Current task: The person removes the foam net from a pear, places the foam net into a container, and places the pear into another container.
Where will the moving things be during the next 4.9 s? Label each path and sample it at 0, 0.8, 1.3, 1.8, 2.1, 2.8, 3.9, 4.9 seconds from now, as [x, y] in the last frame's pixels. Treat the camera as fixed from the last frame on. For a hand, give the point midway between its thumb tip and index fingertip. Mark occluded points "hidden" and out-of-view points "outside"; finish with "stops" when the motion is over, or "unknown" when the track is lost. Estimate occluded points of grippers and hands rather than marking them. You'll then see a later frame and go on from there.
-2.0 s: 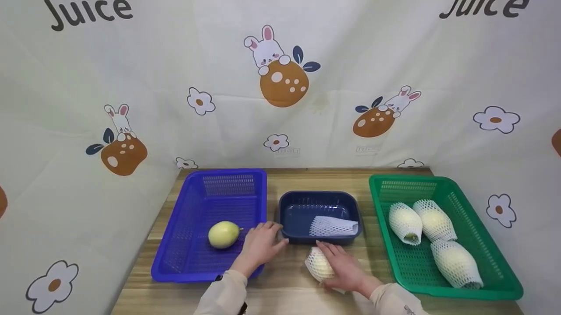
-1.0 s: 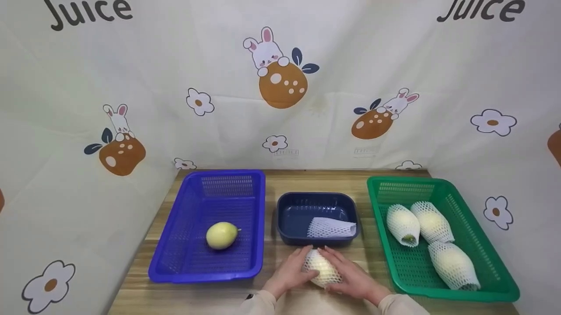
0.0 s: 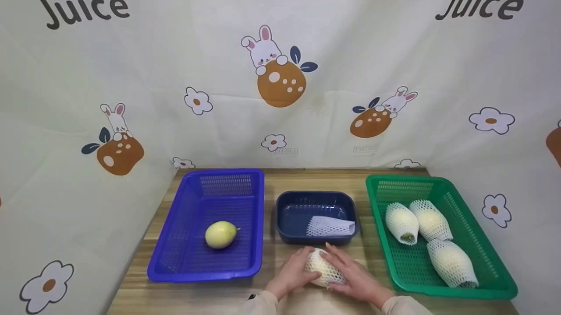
right hand: [322, 273] [324, 279] [326, 275] [325, 275] [324, 273] [335, 274] stops

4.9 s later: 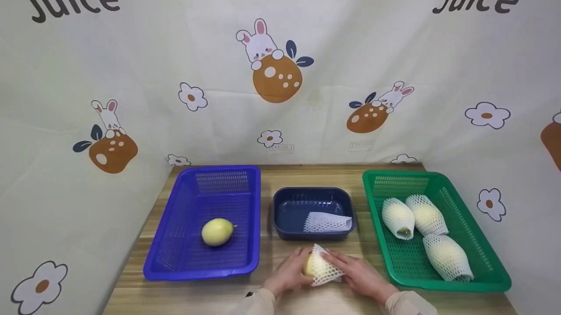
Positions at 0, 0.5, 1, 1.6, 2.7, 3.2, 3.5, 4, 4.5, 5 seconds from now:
yellow pear: [319, 266] [318, 266] [315, 268] [309, 265] [291, 235] [273, 229] [258, 221] [235, 207] [230, 220] [234, 229]
white foam net: [326, 267] [327, 267] [328, 270] [326, 268] [336, 227] [342, 204] [348, 193] [348, 181] [344, 178] [333, 181]
left hand: [311, 267] [313, 267] [311, 270] [306, 268] [288, 235] [269, 229] [256, 222] [233, 208] [229, 221] [232, 232]
right hand: [328, 267] [330, 267] [333, 269] [333, 268] [346, 228] [355, 209] [360, 197] [360, 185] [355, 181] [341, 183]

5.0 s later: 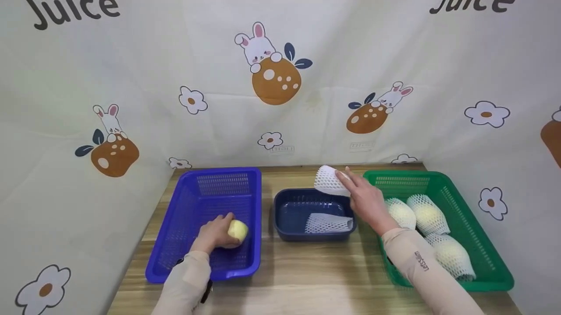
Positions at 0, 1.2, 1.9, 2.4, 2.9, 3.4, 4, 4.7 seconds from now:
yellow pear: [235, 231] [236, 249] [235, 249] [236, 250] [237, 251] [234, 257] [225, 259] [225, 259]
white foam net: [333, 182] [318, 217] [328, 217] [330, 219] [324, 219] [328, 218] stops
left hand: [233, 234] [235, 245] [235, 244] [235, 247] [235, 249] [238, 246] [258, 224] [267, 236]
right hand: [341, 184] [320, 219] [323, 227] [321, 231] [319, 218] [331, 205] [373, 191] [411, 209]

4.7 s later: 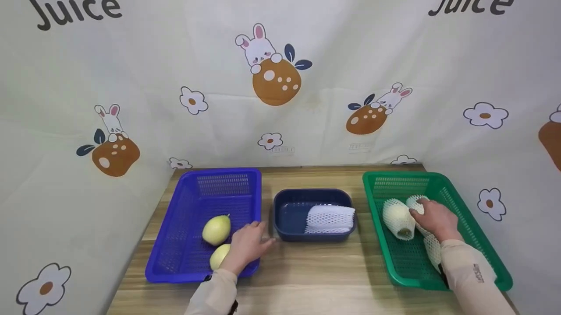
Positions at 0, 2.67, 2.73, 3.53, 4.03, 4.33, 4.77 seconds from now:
yellow pear: [436, 252] hidden hidden [375, 216] [332, 246] [321, 256] [317, 257]
white foam net: [434, 252] hidden hidden [370, 213] [328, 245] [317, 255] [313, 256]

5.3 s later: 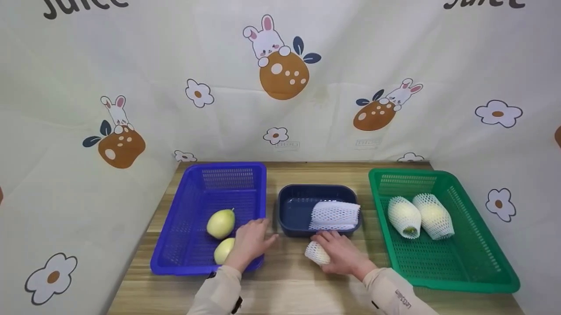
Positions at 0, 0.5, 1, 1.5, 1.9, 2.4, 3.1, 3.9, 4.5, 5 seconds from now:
white foam net: [319, 254] [318, 257] [318, 257] [322, 256] [324, 255] [326, 257] [328, 257] [330, 259] stops
left hand: [269, 233] [269, 233] [270, 234] [270, 234] [278, 233] [303, 248] [313, 255] [314, 252] [313, 255] [317, 256]
right hand: [314, 255] [313, 258] [313, 259] [316, 258] [320, 259] [321, 263] [323, 263] [328, 264] [332, 264] [324, 263]

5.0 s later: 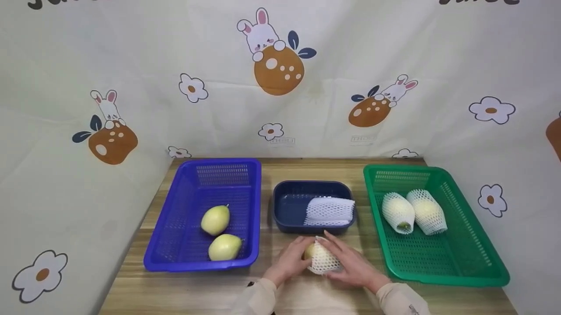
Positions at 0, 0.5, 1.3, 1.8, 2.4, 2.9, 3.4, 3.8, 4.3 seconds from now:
yellow pear: [320, 255] [321, 255] [320, 255] [319, 255] [318, 256] [317, 255] [314, 253] [310, 252] [302, 244]
white foam net: [326, 257] [329, 259] [327, 258] [326, 258] [325, 258] [325, 258] [326, 258] [326, 258] [325, 246]
left hand: [311, 252] [314, 255] [312, 255] [311, 257] [311, 258] [310, 257] [310, 257] [307, 257] [300, 245]
right hand: [319, 259] [321, 260] [327, 259] [319, 260] [321, 261] [323, 257] [325, 254] [326, 254] [326, 245]

